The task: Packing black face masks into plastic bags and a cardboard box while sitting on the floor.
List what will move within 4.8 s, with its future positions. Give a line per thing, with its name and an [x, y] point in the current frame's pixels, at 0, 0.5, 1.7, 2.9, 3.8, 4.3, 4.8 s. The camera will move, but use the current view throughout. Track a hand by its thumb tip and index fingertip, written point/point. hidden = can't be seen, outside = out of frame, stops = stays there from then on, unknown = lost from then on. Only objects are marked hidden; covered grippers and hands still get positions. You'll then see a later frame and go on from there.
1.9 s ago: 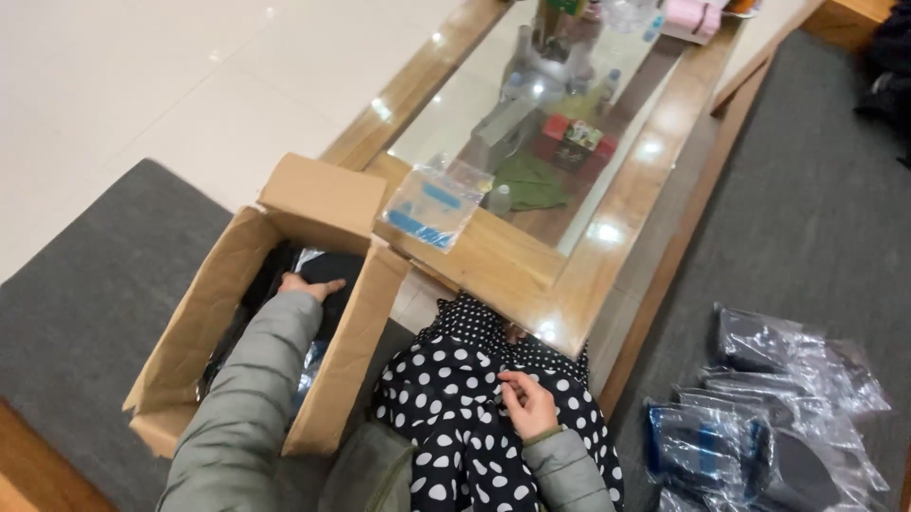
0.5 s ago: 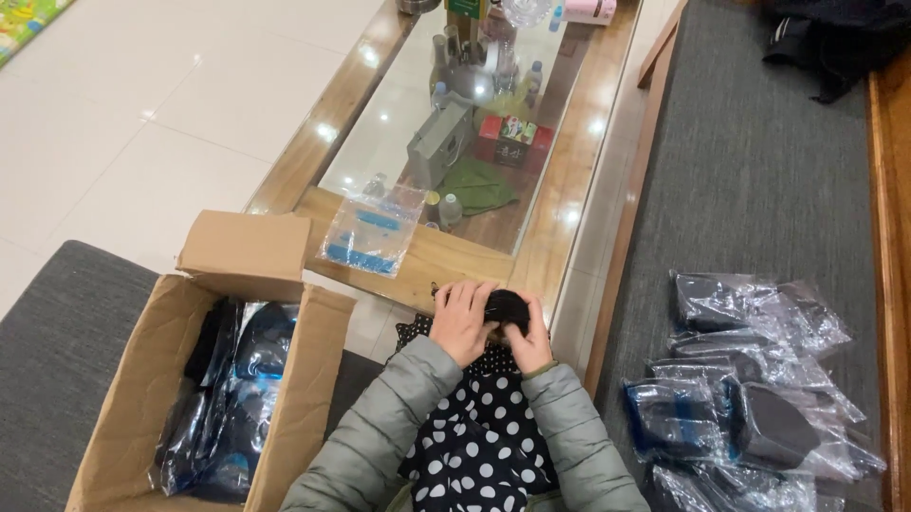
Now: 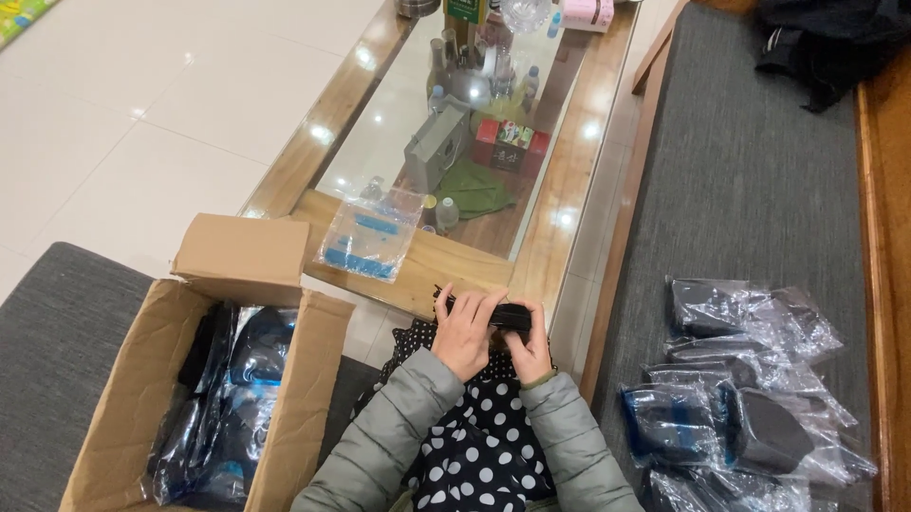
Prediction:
stack of black face masks: [501, 314] [507, 301] [438, 340] [438, 332] [438, 318] [439, 334] [435, 328]
left hand: [490, 325]/[506, 288] [495, 366]/[488, 343] [463, 353]/[448, 336] [454, 352]/[444, 334] [454, 332]/[435, 312] [469, 347]/[447, 327] [457, 339]/[443, 323]
right hand: [505, 330]/[510, 304] [510, 326]/[526, 305] [467, 364]/[463, 354] [542, 319]/[571, 299] [502, 325]/[498, 318] [464, 321]/[468, 292] [465, 339]/[464, 332]

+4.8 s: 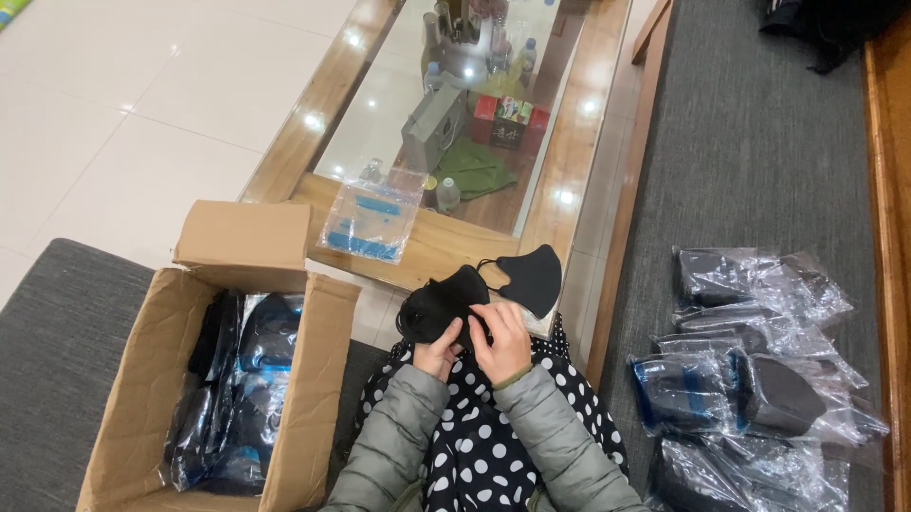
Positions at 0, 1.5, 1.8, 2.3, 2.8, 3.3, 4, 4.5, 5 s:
right hand: [471, 316]/[469, 309] [546, 296]/[560, 283] [547, 296]/[564, 277] [543, 297]/[554, 282] [545, 301]/[553, 282] [488, 301]/[497, 274] [482, 321]/[483, 313] [529, 300]/[536, 292] [546, 297]/[560, 284]

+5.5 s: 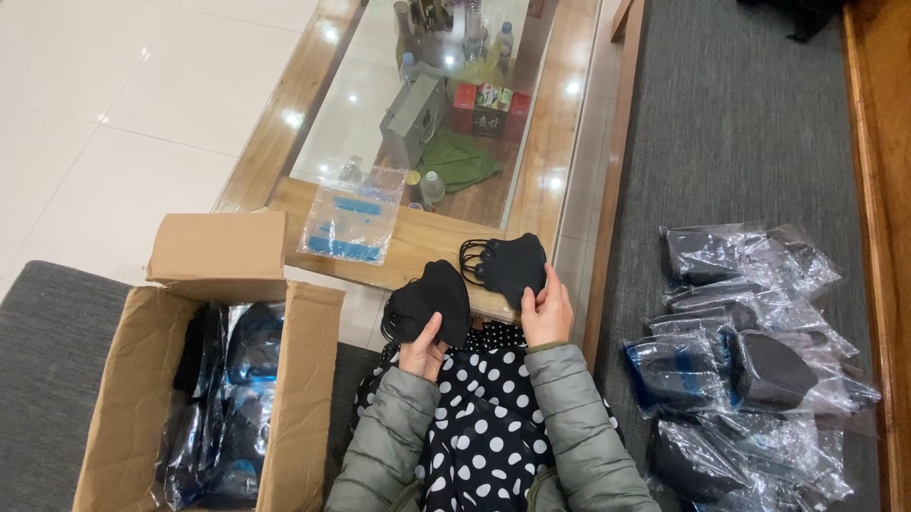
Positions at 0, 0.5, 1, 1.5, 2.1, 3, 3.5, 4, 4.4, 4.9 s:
left hand: [437, 315]/[425, 299] [438, 317]/[427, 302] [440, 320]/[427, 305] [458, 330]/[437, 313] [447, 320]/[433, 308] stops
right hand: [531, 291]/[549, 266] [529, 290]/[534, 272] [525, 293]/[527, 276] [459, 301]/[460, 275] [455, 316]/[453, 310] [525, 291]/[528, 285] [531, 292]/[543, 280] [526, 296]/[535, 278] [525, 295]/[532, 278] [519, 301]/[528, 279]

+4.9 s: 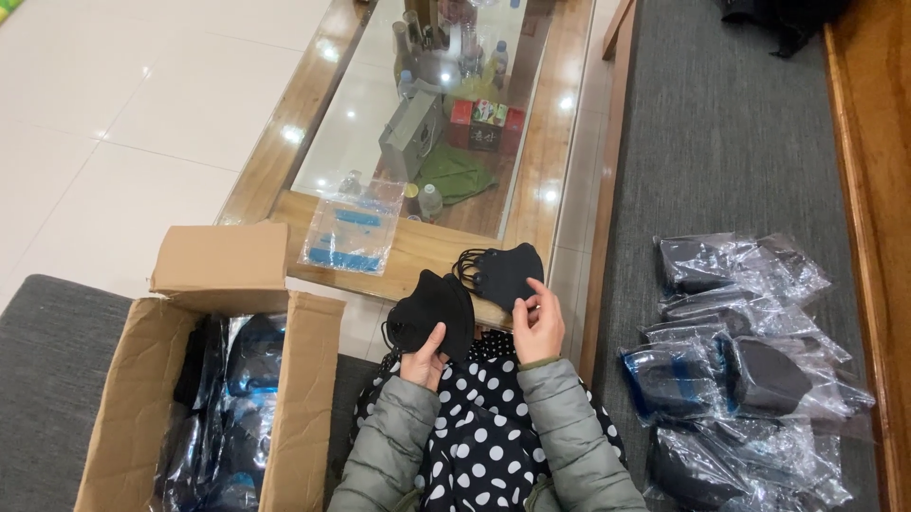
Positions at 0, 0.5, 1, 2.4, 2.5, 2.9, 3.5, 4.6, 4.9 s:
left hand: [443, 326]/[430, 309] [460, 334]/[441, 312] [476, 336]/[455, 316] [442, 325]/[425, 305] [443, 327]/[425, 307] [441, 328]/[426, 310] [439, 329]/[426, 312] [443, 326]/[428, 307] [461, 335]/[443, 317]
right hand: [520, 304]/[529, 282] [489, 301]/[488, 288] [469, 308]/[469, 303] [531, 293]/[533, 293] [531, 294]/[534, 295] [532, 300]/[546, 283] [527, 302]/[534, 285] [514, 302]/[509, 291] [490, 304]/[491, 283]

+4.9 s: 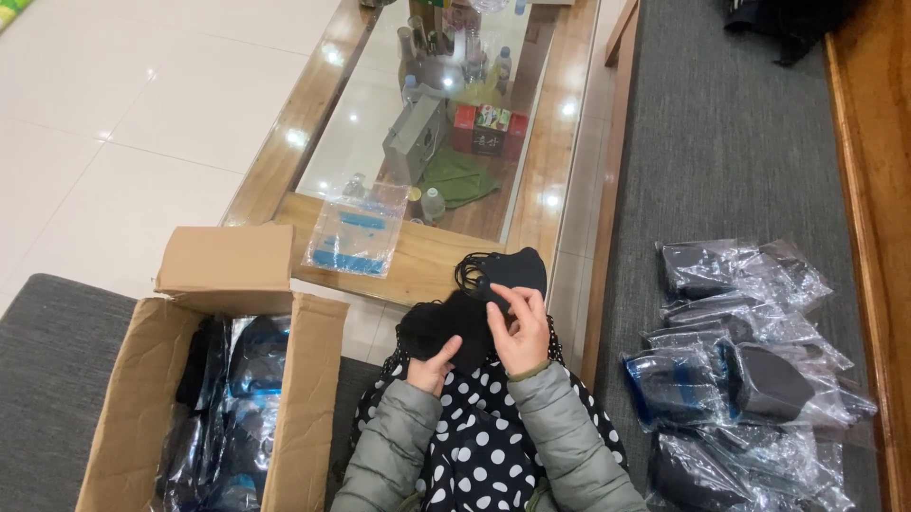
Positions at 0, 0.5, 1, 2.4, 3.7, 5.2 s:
left hand: [461, 338]/[444, 321] [476, 344]/[457, 325] [445, 328]/[431, 313] [439, 331]/[426, 315] [453, 336]/[436, 317] [454, 333]/[435, 314]
right hand: [492, 307]/[493, 286] [476, 313]/[474, 308] [461, 333]/[460, 325] [526, 306]/[531, 288] [498, 308]/[497, 292] [484, 321]/[480, 314]

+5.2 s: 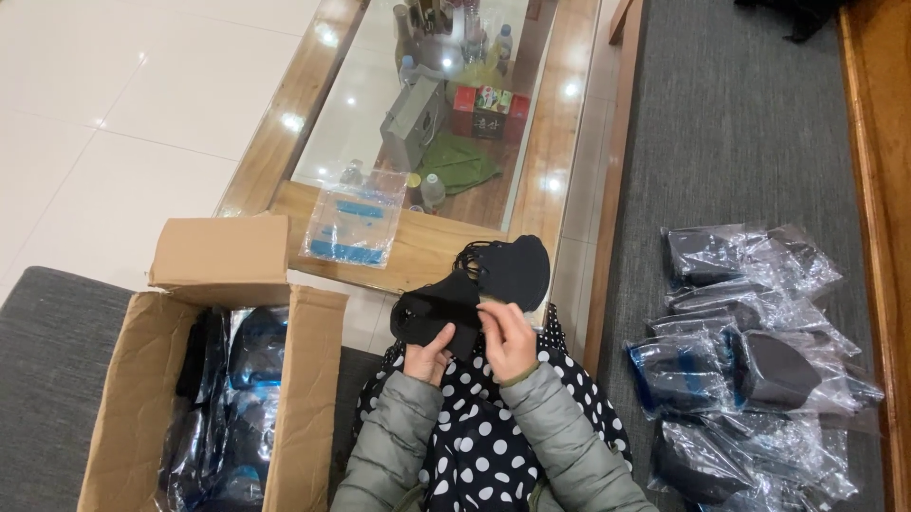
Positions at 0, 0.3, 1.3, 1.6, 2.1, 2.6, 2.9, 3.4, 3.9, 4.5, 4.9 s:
black face mask: [454, 294] [503, 268] [512, 268] [511, 269] [510, 268] [513, 269] [513, 269] [513, 269] [513, 269] hidden hidden
right hand: [482, 314]/[478, 307] [527, 292]/[528, 288] [519, 297]/[526, 282] [517, 299]/[525, 284] [517, 299]/[524, 283] [492, 300]/[490, 289] [467, 304]/[475, 280] [458, 313]/[456, 311] [458, 328]/[454, 319] [526, 293]/[528, 290] [530, 293]/[539, 283]

